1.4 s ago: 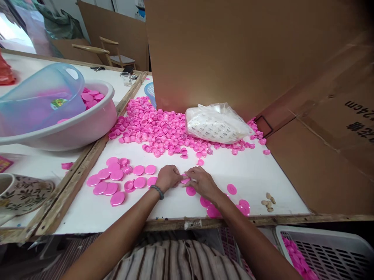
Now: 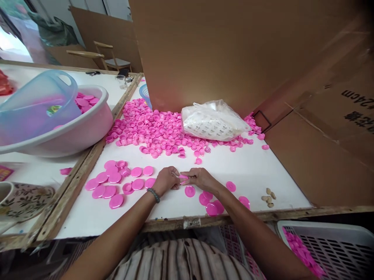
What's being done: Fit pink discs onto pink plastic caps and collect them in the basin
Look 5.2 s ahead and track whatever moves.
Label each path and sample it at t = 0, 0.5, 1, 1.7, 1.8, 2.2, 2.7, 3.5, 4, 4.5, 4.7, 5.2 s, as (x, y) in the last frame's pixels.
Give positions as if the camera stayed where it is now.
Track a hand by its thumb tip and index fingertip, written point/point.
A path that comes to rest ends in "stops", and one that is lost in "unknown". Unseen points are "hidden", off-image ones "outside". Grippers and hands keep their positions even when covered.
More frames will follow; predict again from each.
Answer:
pink disc: (183, 177) (183, 177) (156, 174) stops
pink disc: (190, 191) (190, 191) (190, 191) (188, 188) (187, 188) (188, 184) (188, 175) (189, 178) (186, 181) (187, 179) (190, 182) (167, 172)
pink plastic cap: (199, 161) (199, 161) (197, 169) hidden hidden hidden hidden hidden hidden hidden hidden hidden
left hand: (187, 180)/(179, 176) (181, 179)/(177, 176) (184, 192)/(182, 183) (184, 192)/(187, 186) (185, 192)/(187, 185) (186, 185)/(181, 184) (190, 178)/(184, 176) (189, 176)/(184, 174) (189, 184)/(182, 177) (190, 183)/(185, 178) (193, 183)/(187, 180) (166, 172)/(164, 170)
right hand: (184, 182)/(181, 175) (186, 177)/(184, 172) (199, 171)/(198, 176) (193, 197)/(185, 188) (192, 194)/(186, 190) (194, 181)/(187, 175) (190, 185)/(187, 180) (187, 180)/(193, 181) (186, 191)/(188, 186) (192, 185)/(190, 180) (199, 185)/(196, 182) (220, 183)/(219, 179)

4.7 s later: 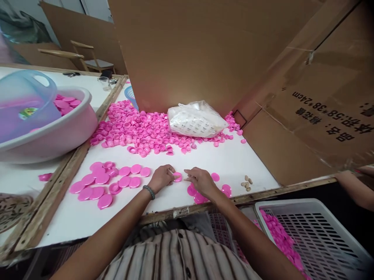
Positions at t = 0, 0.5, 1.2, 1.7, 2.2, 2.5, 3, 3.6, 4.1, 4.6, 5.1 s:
pink disc: (177, 177) (152, 169) hidden hidden hidden hidden hidden hidden hidden hidden hidden
pink disc: (215, 177) (210, 176) (181, 171) (185, 172) (180, 170) (178, 170) (175, 170) (176, 171) (174, 173) stops
left hand: (180, 177)/(174, 174) (153, 168)/(151, 167) (152, 170)/(151, 168) (187, 177)/(186, 172) (179, 174)/(179, 163) (179, 174)/(178, 163) (177, 174)/(178, 164) (179, 173)/(176, 170) (178, 172)/(170, 172) stops
right hand: (185, 177)/(182, 175) (204, 174)/(203, 171) (169, 156)/(166, 156) (186, 159)/(189, 164) (189, 165)/(184, 169) (183, 172)/(179, 175) (183, 172)/(179, 175) (180, 167)/(177, 167) (175, 177)/(175, 176) (174, 180)/(174, 175) (177, 179)/(174, 177)

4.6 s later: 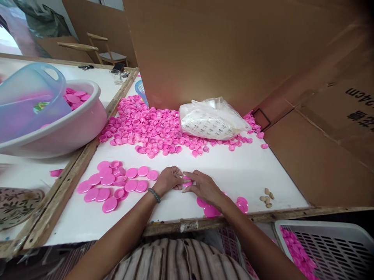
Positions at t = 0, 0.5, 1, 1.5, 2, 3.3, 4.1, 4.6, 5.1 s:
pink disc: (187, 181) (186, 182) (155, 166) hidden hidden hidden hidden hidden hidden
pink disc: hidden hidden (198, 188) (188, 181) (189, 178) hidden (176, 177) (177, 173) (177, 172)
left hand: (190, 181)/(182, 176) (190, 181)/(182, 176) (157, 165)/(154, 163) (173, 170)/(167, 167) (183, 177)/(185, 174) (174, 178)/(175, 161) (179, 172)/(171, 171) stops
right hand: (184, 188)/(185, 181) (187, 186)/(184, 183) (205, 191)/(200, 187) (201, 153)/(200, 153) (203, 166)/(199, 161) (181, 177)/(171, 173) (177, 178)/(176, 176) (174, 178)/(176, 171) (179, 176)/(177, 174)

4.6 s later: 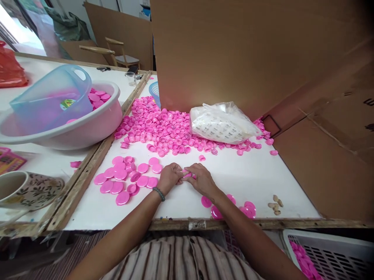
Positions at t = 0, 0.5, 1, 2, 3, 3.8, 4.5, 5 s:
pink disc: (199, 182) (199, 182) (199, 182) (196, 181) (195, 178) (197, 180) (189, 178) (170, 173)
pink plastic cap: (202, 158) (202, 158) (202, 158) (203, 171) hidden hidden hidden hidden
left hand: (190, 173)/(182, 172) (190, 171)/(181, 171) (184, 168)/(180, 168) (196, 183)/(196, 174) (195, 177)/(190, 175) (199, 177)/(191, 174) (189, 176)/(186, 174) (205, 197)/(209, 193)
right hand: (184, 178)/(185, 172) (187, 177)/(186, 175) (195, 167)/(196, 167) (207, 173)/(200, 166) (196, 179)/(192, 173) (196, 183)/(194, 179) (201, 171)/(200, 166) (212, 162)/(212, 166)

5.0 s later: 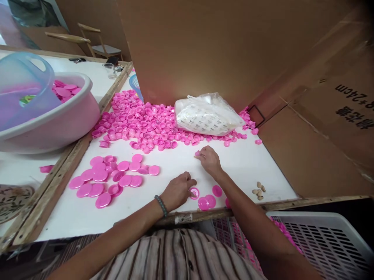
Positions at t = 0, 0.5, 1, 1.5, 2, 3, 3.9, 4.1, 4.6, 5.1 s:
pink disc: (194, 193) (183, 175) (182, 176) (182, 177) (182, 174) (183, 174) (129, 165) (117, 168) hidden hidden
pink disc: hidden hidden hidden hidden hidden hidden (217, 191) (204, 179) (183, 171) (183, 171)
pink disc: hidden hidden hidden hidden hidden hidden (234, 197) (210, 182) (200, 181) (200, 181)
pink plastic cap: (198, 154) (186, 172) hidden hidden hidden hidden hidden hidden hidden hidden
pink plastic cap: hidden hidden hidden hidden hidden hidden hidden hidden (191, 146) (195, 162)
left hand: (191, 190)/(195, 185) (184, 178)/(185, 167) (180, 180)/(184, 166) (185, 177)/(180, 172) (182, 176)/(177, 171) (184, 178)/(179, 172) (133, 164)/(128, 163) (120, 166)/(114, 166) (184, 174)/(181, 169) (186, 175)/(184, 166)
right hand: (198, 155)/(199, 159) (191, 176)/(184, 175) (188, 182)/(180, 176) (187, 172)/(182, 167) (183, 175)/(183, 176) (182, 183)/(179, 175) (223, 196)/(223, 182) (203, 182)/(201, 175) (190, 147)/(189, 144) (197, 163)/(193, 159)

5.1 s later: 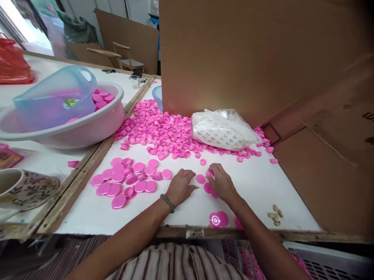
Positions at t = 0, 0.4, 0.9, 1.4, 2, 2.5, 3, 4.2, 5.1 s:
pink disc: (200, 179) (201, 179) (195, 177) (199, 176) (195, 180) (193, 178) (194, 188) hidden hidden
pink disc: (208, 187) (208, 187) (208, 187) (208, 187) hidden hidden hidden (205, 185) (194, 172)
left hand: (199, 187)/(198, 178) (204, 184)/(202, 180) (199, 182)/(199, 169) (198, 180)/(198, 174) (193, 177)/(191, 177) (193, 181)/(187, 177) (197, 183)/(188, 176) (163, 161)/(161, 157) (196, 170)/(193, 170)
right hand: (211, 176)/(207, 172) (210, 178)/(205, 178) (203, 178)/(200, 184) (202, 177)/(200, 181) (195, 182)/(194, 185) (196, 179)/(199, 186) (195, 187)/(192, 186) (207, 183)/(205, 179) (205, 168)/(204, 172)

